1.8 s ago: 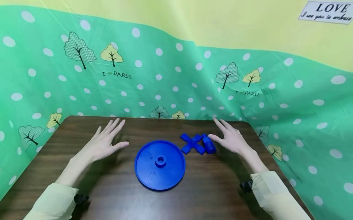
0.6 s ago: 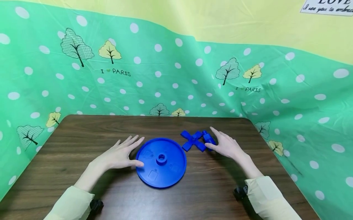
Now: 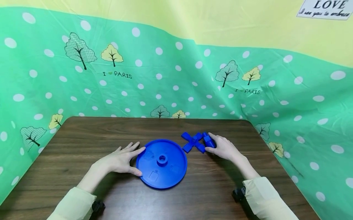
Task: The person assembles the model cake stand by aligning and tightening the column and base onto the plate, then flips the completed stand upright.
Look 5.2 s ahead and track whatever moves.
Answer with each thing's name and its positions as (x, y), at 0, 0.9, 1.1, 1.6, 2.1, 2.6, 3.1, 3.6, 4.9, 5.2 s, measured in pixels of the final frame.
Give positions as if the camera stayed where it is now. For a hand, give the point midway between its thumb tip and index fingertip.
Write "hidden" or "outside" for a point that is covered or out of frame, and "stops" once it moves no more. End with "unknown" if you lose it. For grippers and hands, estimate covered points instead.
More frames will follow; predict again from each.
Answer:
round blue plate: (162, 164) (161, 164) (161, 164) (162, 166) (162, 167) (164, 169) (166, 171) stops
blue threaded column: (209, 141) (210, 140) (211, 139) (214, 134) (212, 132) (211, 134) (207, 137) (202, 142) (191, 145) (189, 147)
right hand: (213, 141) (217, 140) (218, 139) (220, 134) (219, 133) (218, 135) (214, 139) (209, 144) (197, 147) (196, 148)

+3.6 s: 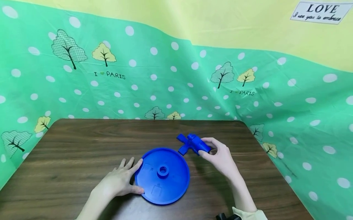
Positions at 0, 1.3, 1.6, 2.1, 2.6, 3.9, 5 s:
blue threaded column: (199, 144) (187, 148) (186, 150) (184, 151) (183, 152) (181, 154) (177, 160)
right hand: (205, 146) (193, 150) (192, 151) (191, 152) (189, 152) (187, 154) (183, 160)

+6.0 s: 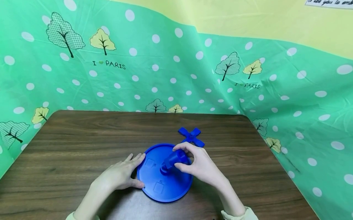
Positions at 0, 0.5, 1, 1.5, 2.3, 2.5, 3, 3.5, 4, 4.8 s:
blue threaded column: (174, 159) (172, 159) (170, 160) (168, 162) stops
right hand: (179, 159) (176, 156) (172, 157) (170, 159) (170, 155) (170, 157) stops

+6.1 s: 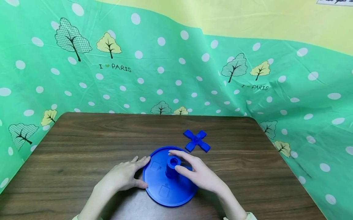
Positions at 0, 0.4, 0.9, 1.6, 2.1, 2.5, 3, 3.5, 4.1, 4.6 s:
right hand: (176, 160) (177, 162) (176, 161) (176, 160) (176, 161) (176, 161) (176, 161) (176, 162) (191, 152) (209, 142)

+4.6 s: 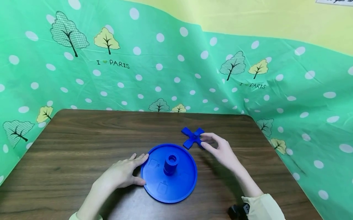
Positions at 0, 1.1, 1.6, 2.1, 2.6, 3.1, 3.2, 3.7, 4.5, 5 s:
blue cross-shaped base: (194, 137) (194, 137) (197, 135) (201, 129) (195, 133) (182, 142) (181, 142) (173, 143) (172, 150) (173, 154)
right hand: (207, 140) (206, 144) (209, 136) (214, 131) (210, 136) (200, 143) (199, 142) (193, 145) (189, 153) (189, 157)

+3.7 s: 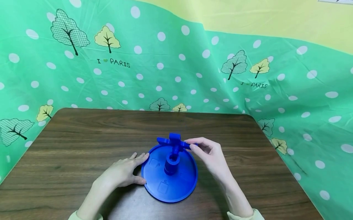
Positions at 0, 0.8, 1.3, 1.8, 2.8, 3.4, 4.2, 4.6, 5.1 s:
blue cross-shaped base: (175, 144) (173, 151) (174, 154) stops
right hand: (194, 145) (191, 153) (190, 157) (192, 157) (191, 151) (192, 161) (188, 153) (190, 159) (191, 149)

